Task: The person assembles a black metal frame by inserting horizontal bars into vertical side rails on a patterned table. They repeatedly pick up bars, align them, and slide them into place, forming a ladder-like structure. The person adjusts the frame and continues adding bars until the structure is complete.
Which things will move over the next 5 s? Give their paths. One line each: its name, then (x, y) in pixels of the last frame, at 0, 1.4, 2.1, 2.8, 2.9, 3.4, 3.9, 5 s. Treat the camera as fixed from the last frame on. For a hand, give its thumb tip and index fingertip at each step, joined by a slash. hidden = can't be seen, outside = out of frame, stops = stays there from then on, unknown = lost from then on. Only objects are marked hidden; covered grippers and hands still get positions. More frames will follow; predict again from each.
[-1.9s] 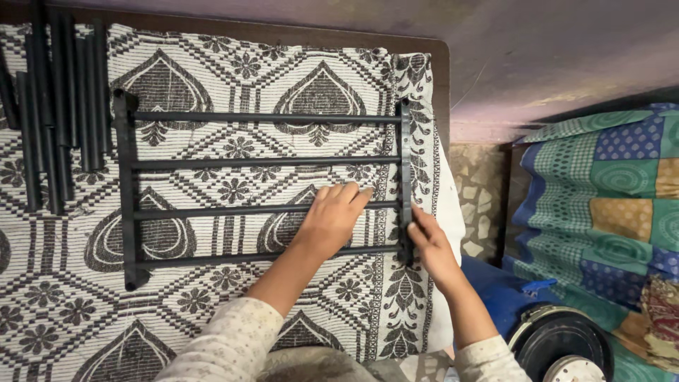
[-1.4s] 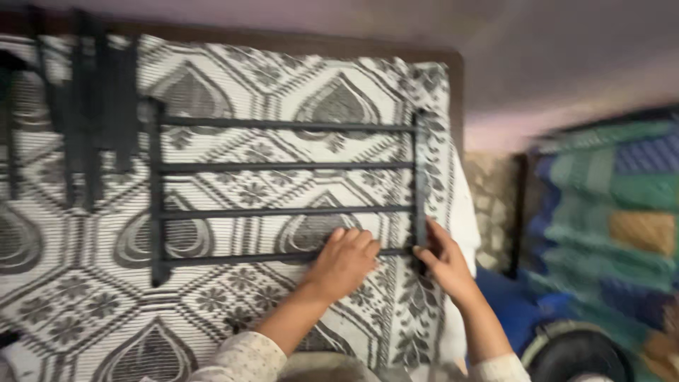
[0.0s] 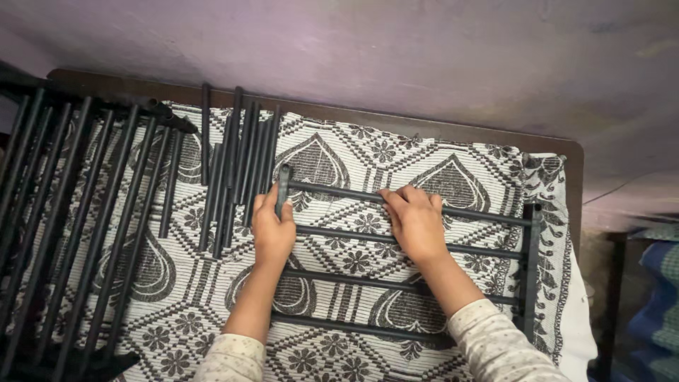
left hand: (288, 202)/(279, 182) (298, 208)/(280, 180) (460, 265)/(483, 251) (465, 264)/(484, 254) (468, 264)/(484, 255) (466, 265)/(484, 257) (465, 263)/(483, 253) (471, 310)/(485, 304)
right hand: (386, 205)/(381, 191) (386, 208)/(386, 188) (534, 276)/(536, 257) (535, 269)/(533, 250) (535, 268)/(533, 248) (537, 268)/(535, 248) (534, 269)/(535, 248) (539, 308)/(534, 286)

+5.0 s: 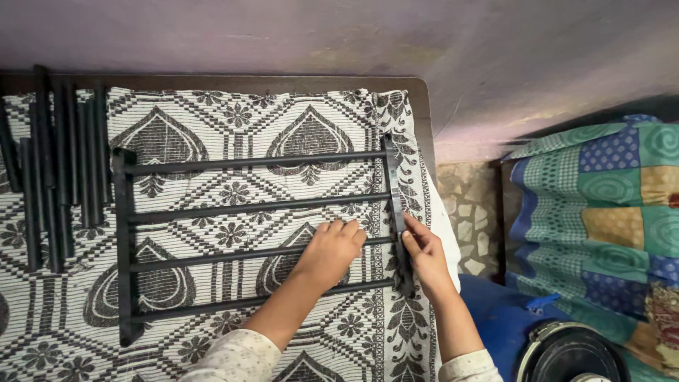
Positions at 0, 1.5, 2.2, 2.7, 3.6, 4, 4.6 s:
left hand: (345, 251)/(356, 242) (352, 245)/(360, 242) (356, 282)/(372, 266) (358, 291)/(374, 271) (369, 253)/(370, 241) (345, 244)/(362, 230) (350, 244)/(365, 233)

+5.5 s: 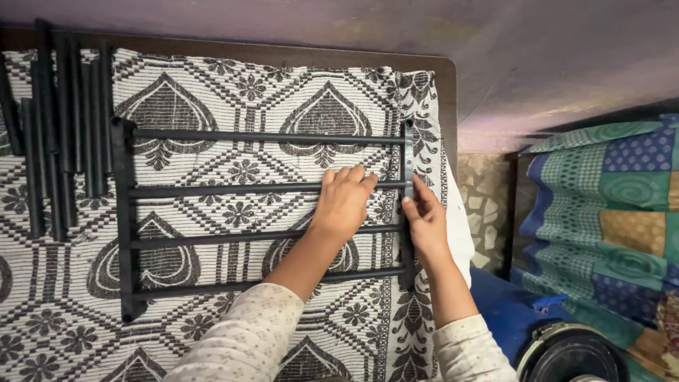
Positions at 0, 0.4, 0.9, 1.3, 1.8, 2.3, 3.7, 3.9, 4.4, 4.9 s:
left hand: (356, 196)/(374, 178) (357, 194)/(375, 180) (351, 199)/(372, 181) (222, 151)/(218, 132) (129, 156)/(113, 136) (133, 153)/(119, 136) (139, 156)/(126, 139) (137, 151)/(122, 132) (127, 173)/(115, 147) (118, 172)/(113, 145)
right hand: (403, 200)/(410, 176) (403, 201)/(409, 176) (401, 203)/(407, 179) (375, 176)/(387, 147) (211, 136)/(197, 117) (218, 141)/(203, 126) (223, 145)/(203, 128) (223, 146)/(204, 130) (329, 139)/(342, 109) (415, 181)/(421, 159)

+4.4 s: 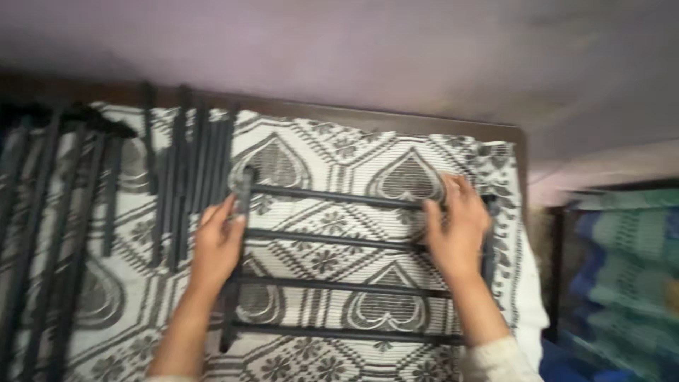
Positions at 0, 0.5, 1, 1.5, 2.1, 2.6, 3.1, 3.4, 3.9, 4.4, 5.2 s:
black four-bar shelf frame: (361, 263) (362, 269) (410, 258) (403, 262) (396, 293) (355, 276) (387, 221) (387, 221) (383, 219) (379, 225) (379, 225)
left hand: (241, 218)/(234, 194) (236, 217)/(232, 192) (189, 173)/(196, 120) (154, 158)/(166, 109) (114, 177)/(119, 113) (217, 213)/(202, 176) (272, 165)/(254, 133) (274, 167)/(256, 133) (264, 181)/(243, 155) (230, 217)/(219, 218) (259, 199)/(252, 183)
right hand: (429, 204)/(445, 177) (503, 246)/(508, 223) (636, 219)/(613, 172) (633, 219)/(613, 167) (658, 226)/(624, 161) (503, 237)/(511, 204) (500, 198)/(519, 168) (497, 195)/(515, 164) (476, 192)/(492, 163) (335, 232)/(330, 210) (269, 180)/(272, 171)

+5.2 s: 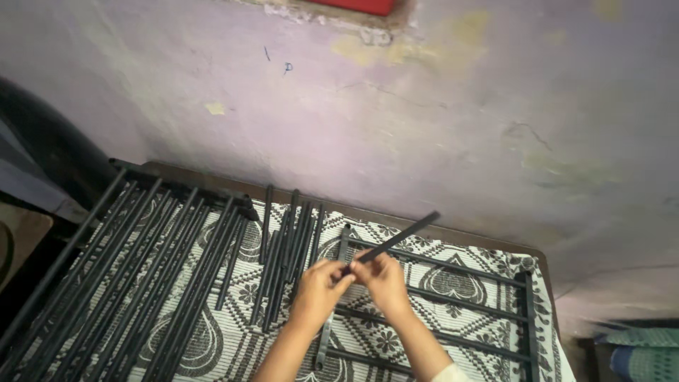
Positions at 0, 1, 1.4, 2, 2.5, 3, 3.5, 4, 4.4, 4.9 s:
short black tube: (388, 244) (363, 214) (366, 216) (354, 206) stops
short black tube: hidden hidden hidden (345, 287) (361, 322) (340, 340) (312, 360) (325, 366) stops
left hand: (348, 279)/(343, 266) (322, 280)/(327, 249) (325, 276)/(314, 240) (329, 309)/(327, 294) (306, 359)/(307, 340) (314, 359)/(311, 343) (311, 363)/(312, 345) (308, 291)/(300, 275) (307, 258)/(302, 248) (301, 257)/(294, 245)
right hand: (354, 266)/(356, 260) (353, 228)/(360, 228) (355, 238)/(365, 225) (327, 308)/(327, 293) (334, 339)/(335, 330) (321, 349)/(319, 339) (314, 360)/(312, 349) (336, 315)/(329, 300) (340, 293)/(335, 281) (341, 292)/(337, 280)

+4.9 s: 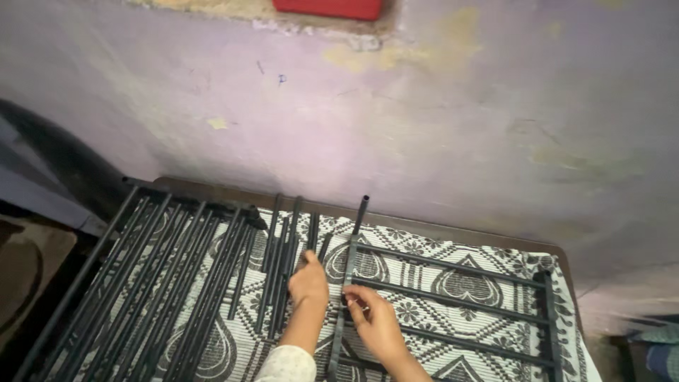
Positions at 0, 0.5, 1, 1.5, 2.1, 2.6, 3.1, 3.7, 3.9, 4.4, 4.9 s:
short black tube: (321, 255) (341, 236) (556, 327) (597, 280) (569, 271) (568, 264) stops
short black tube: (314, 244) (338, 218) (526, 309) (503, 288) (505, 284) (549, 288) outside outside outside outside hidden
short black tube: (309, 248) (334, 226) (519, 331) (505, 313) (508, 312) (543, 316) outside outside outside outside outside
left hand: (311, 267)/(303, 255) (342, 271)/(331, 254) (526, 353)/(520, 334) (519, 339)/(510, 332) (524, 328)/(516, 320) (561, 340)/(555, 327) outside outside outside outside (281, 381)/(278, 379)
right hand: (349, 301)/(345, 289) (388, 302)/(377, 293) (536, 336)/(529, 326) (557, 278)/(566, 273) (554, 278)/(558, 272) (537, 360)/(529, 339) outside outside outside outside outside

